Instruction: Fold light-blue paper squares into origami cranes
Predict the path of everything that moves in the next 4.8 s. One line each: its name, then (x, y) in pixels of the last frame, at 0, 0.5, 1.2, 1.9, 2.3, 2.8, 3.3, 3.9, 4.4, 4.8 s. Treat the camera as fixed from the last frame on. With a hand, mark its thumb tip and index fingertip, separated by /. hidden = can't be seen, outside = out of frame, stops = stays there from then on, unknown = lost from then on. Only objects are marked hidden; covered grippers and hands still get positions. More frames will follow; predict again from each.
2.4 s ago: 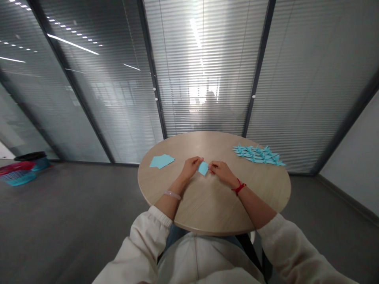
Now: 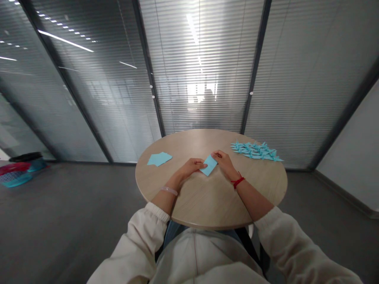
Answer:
left hand: (209, 166)/(208, 168) (204, 160)/(205, 155) (209, 164)/(210, 156) (202, 157)/(204, 158) (203, 162)/(203, 158) (199, 162)/(201, 163) (200, 162)/(202, 164) (204, 163)/(203, 159) (204, 163)/(204, 162) (204, 165)/(203, 157)

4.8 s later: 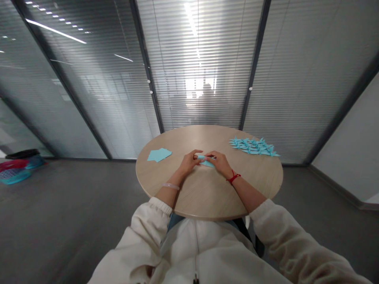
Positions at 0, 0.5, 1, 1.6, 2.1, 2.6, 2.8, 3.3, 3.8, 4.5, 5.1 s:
left hand: (204, 161)/(203, 152) (205, 165)/(205, 152) (203, 159)/(202, 149) (204, 159)/(203, 155) (203, 158)/(202, 154) (201, 155)/(199, 152) (201, 154)/(199, 151) (197, 151)/(195, 148) (201, 157)/(197, 143) (203, 157)/(203, 151) (200, 154)/(195, 158)

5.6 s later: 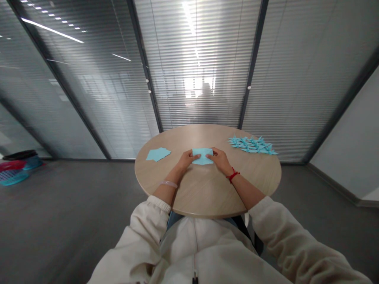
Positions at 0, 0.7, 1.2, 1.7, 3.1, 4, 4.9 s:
partly folded light-blue paper: (203, 156) (200, 156) (198, 157) (197, 159) (200, 164) stops
left hand: (203, 157)/(201, 156) (197, 150)/(197, 153) (195, 148)/(194, 153) unknown
right hand: (206, 155)/(205, 153) (206, 154)/(201, 150) (205, 157)/(198, 155) (203, 160)/(197, 159) (202, 159)/(204, 164) stops

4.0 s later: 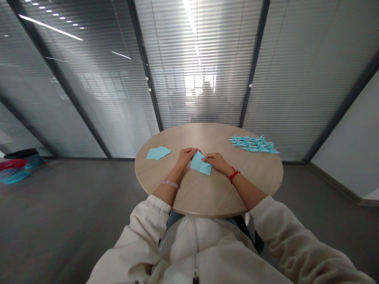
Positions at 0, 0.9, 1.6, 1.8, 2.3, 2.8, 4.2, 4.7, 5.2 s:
left hand: (198, 150)/(200, 154) (199, 150)/(199, 155) (199, 149)/(197, 154) (199, 148)/(196, 154) (199, 148)/(195, 155) (205, 155)/(198, 156) (203, 152)/(199, 157) (198, 146)/(192, 154) (193, 144)/(189, 152)

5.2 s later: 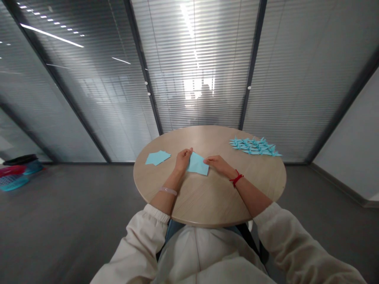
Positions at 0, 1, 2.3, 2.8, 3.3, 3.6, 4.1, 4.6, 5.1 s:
partly folded light-blue paper: (198, 164) (203, 168) (200, 158) (201, 160) (202, 161) (203, 161) (203, 161) (202, 157) (201, 157)
left hand: (193, 149)/(189, 157) (202, 155)/(203, 161) (202, 160)/(203, 160) (206, 163)/(205, 163) (206, 163)/(204, 165) (206, 163)/(204, 165) (207, 165)/(203, 168) (205, 161)/(204, 163) (205, 160)/(203, 163)
right hand: (204, 161)/(205, 167) (207, 156)/(207, 159) (204, 161)/(205, 162) (205, 161)/(207, 161) (205, 161)/(210, 155) (205, 161)/(210, 153) (205, 160)/(210, 152) (205, 159)/(209, 163) (207, 156)/(207, 162)

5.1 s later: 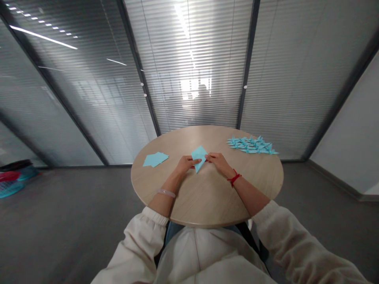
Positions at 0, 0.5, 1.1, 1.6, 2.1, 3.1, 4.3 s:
partly folded light-blue paper: (199, 158) (198, 154) (196, 151) (192, 150) stops
left hand: (203, 161)/(201, 163) (202, 158)/(199, 160) (200, 155)/(199, 157) (197, 152)/(195, 157) unknown
right hand: (205, 156)/(205, 162) (202, 159)/(203, 164) (200, 161)/(200, 166) (200, 160)/(197, 165) (200, 163)/(196, 165) stops

